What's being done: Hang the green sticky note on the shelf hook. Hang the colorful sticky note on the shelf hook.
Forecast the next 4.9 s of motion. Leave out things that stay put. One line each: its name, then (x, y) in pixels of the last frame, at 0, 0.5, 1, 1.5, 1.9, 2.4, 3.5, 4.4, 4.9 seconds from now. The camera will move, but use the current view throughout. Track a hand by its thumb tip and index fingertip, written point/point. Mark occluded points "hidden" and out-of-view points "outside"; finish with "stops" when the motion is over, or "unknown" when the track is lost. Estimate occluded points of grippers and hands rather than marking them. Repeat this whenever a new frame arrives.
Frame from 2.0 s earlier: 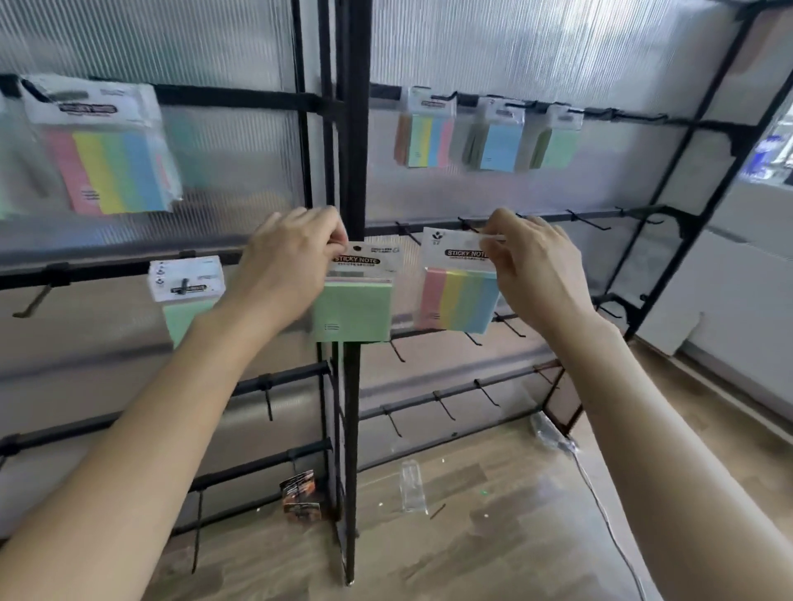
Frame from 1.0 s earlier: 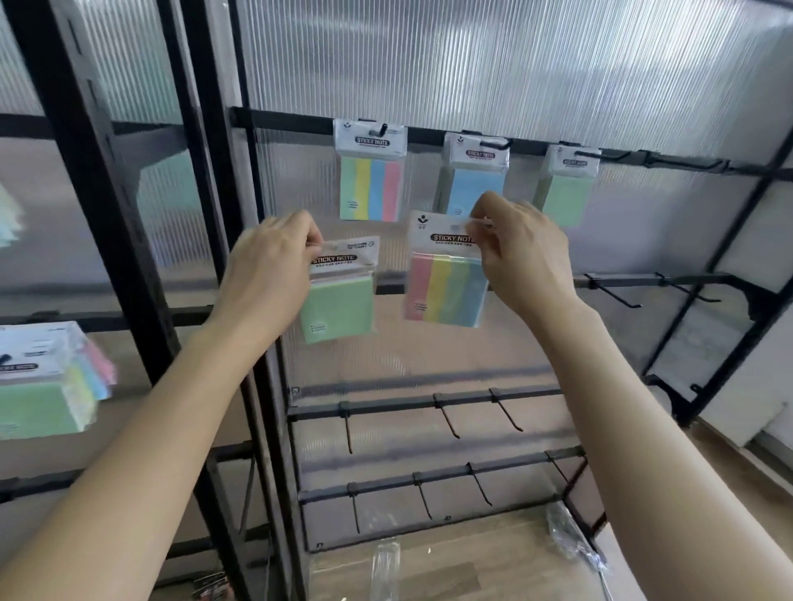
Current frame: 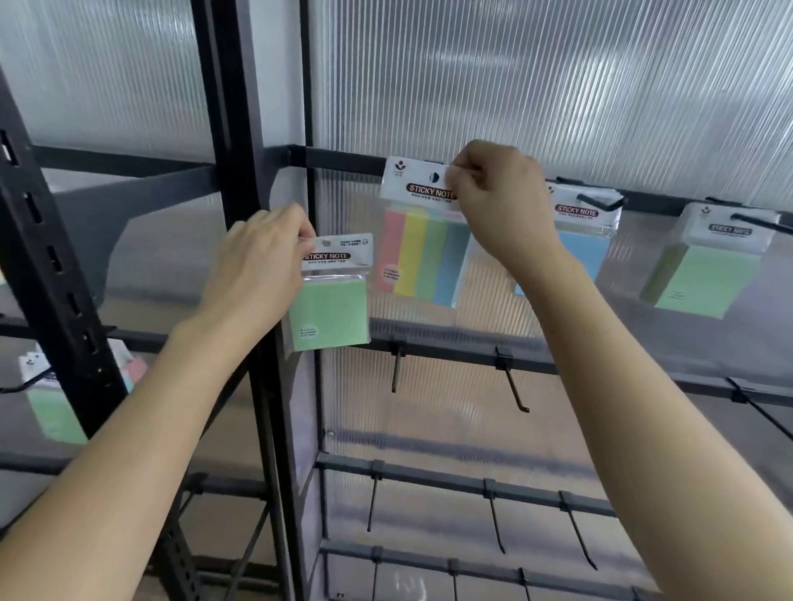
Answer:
green sticky note pack: (331, 292) (345, 294) (347, 302) (447, 341) (573, 339) (706, 298) (699, 270) (678, 271) (678, 271)
left hand: (307, 225)/(304, 231) (326, 228)/(322, 236) (325, 238)/(320, 246) (435, 284)/(431, 284) (596, 282)/(585, 283) (774, 239)/(759, 240) (764, 219)/(745, 215) (677, 345)/(677, 288) (542, 561)/(524, 496)
right hand: (457, 167)/(450, 182) (443, 180)/(454, 179) (455, 200)/(474, 156) (569, 313)/(588, 265) (725, 344)/(747, 293) outside outside (734, 402)/(741, 351) (590, 543)/(573, 481)

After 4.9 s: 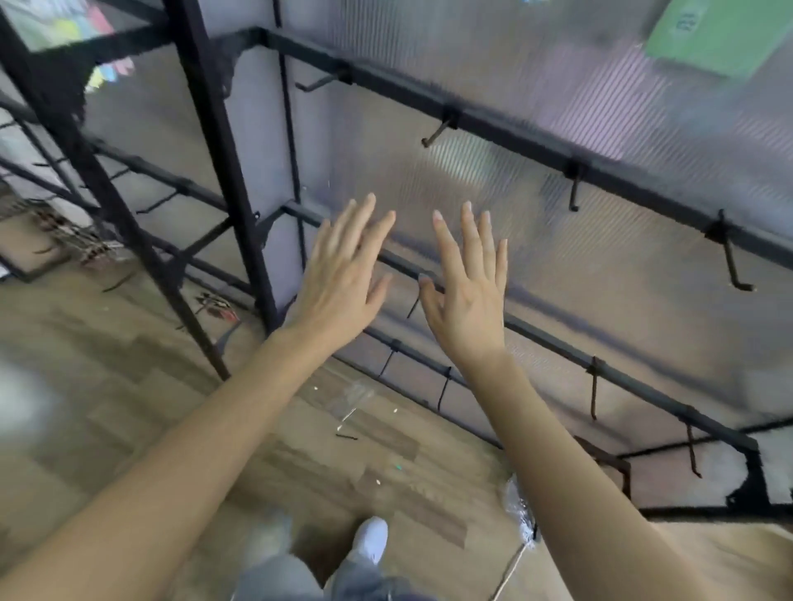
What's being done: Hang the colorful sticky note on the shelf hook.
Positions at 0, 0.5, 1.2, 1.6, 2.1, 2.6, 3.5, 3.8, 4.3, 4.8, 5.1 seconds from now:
left hand: (384, 272)/(387, 212) (99, 398)/(74, 337) outside outside outside outside outside outside outside outside outside
right hand: (429, 270)/(439, 214) (158, 386)/(152, 329) outside outside outside outside outside outside outside outside outside

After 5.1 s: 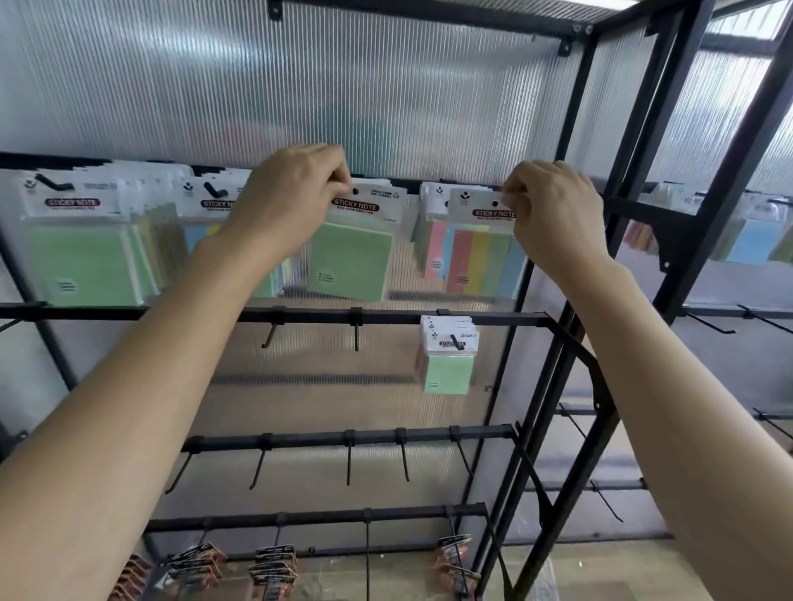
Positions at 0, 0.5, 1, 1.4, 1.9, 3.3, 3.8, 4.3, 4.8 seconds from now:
green sticky note pack: (354, 242) (402, 287) (527, 338) (678, 364) outside (698, 274) (685, 262) (677, 261) (703, 286)
multicolor striped sticky note pack: (486, 243) (518, 298) (633, 361) outside outside (728, 243) (694, 229) (678, 223) (688, 226)
left hand: (347, 174)/(343, 177) (398, 226)/(393, 229) (530, 281)/(522, 286) (690, 310)/(679, 314) outside (695, 235)/(691, 240) (684, 222)/(676, 226) (677, 221)/(670, 226) (705, 249)/(705, 255)
right hand: (513, 183)/(511, 188) (555, 248)/(548, 252) (676, 313)/(667, 315) outside outside (756, 204)/(745, 206) (723, 185)/(709, 188) (703, 190)/(702, 181) (731, 252)/(729, 222)

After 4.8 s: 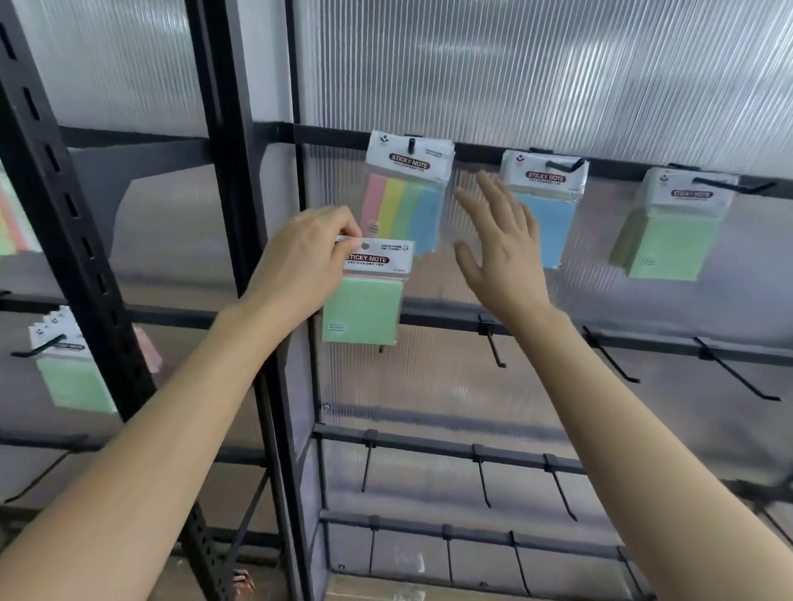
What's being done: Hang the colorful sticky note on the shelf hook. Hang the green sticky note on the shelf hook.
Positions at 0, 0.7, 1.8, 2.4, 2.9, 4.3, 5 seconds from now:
green sticky note pack: (367, 291) (616, 281) (691, 234) (667, 224) (673, 227) hidden hidden
left hand: (357, 230)/(356, 240) (628, 226)/(621, 230) (713, 176)/(704, 175) (664, 185)/(649, 170) (586, 359)/(581, 311) outside outside
right hand: (460, 241)/(460, 192) (709, 273)/(710, 230) outside outside/(792, 249) (637, 377)/(636, 329) outside outside

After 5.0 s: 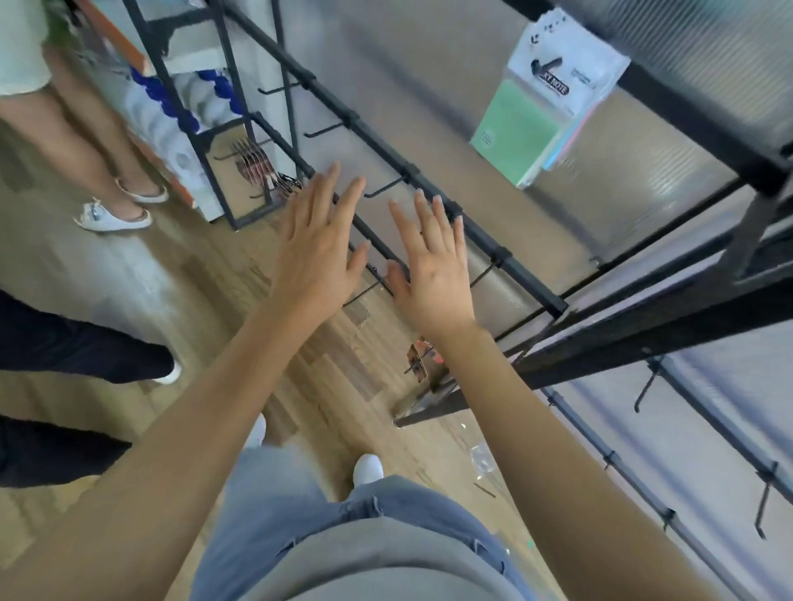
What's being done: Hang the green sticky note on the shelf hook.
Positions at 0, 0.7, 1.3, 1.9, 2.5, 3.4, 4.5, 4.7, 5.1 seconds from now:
green sticky note pack: hidden outside outside outside outside outside (638, 320) (766, 479) outside
left hand: (367, 234)/(355, 167) (368, 12)/outside outside outside outside outside (715, 235)/(707, 241) outside outside
right hand: (396, 259)/(398, 201) (415, 50)/outside outside outside unknown

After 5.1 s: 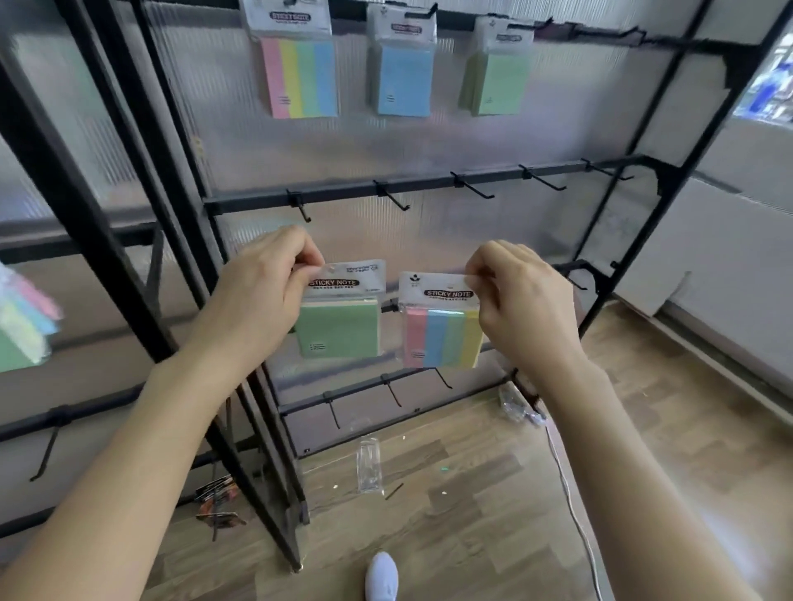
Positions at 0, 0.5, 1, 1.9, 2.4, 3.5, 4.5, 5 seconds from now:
green sticky note pack: (339, 310) (388, 201) (346, 197) (233, 151) (230, 151) (339, 179) (518, 91) (531, 70)
multicolor striped sticky note pack: (441, 320) (473, 213) (413, 183) (296, 55) stops
left hand: (313, 264)/(314, 270) (367, 167)/(368, 169) (318, 154)/(321, 160) (190, 99)/(189, 105) (189, 101)/(189, 107) (316, 139)/(315, 144) (517, 40)/(514, 43) (532, 12)/(534, 16)
right hand: (485, 278)/(475, 279) (503, 181)/(499, 180) (432, 140)/(431, 142) outside outside (384, 120)/(378, 71) (547, 129)/(549, 85) (553, 136)/(553, 98)

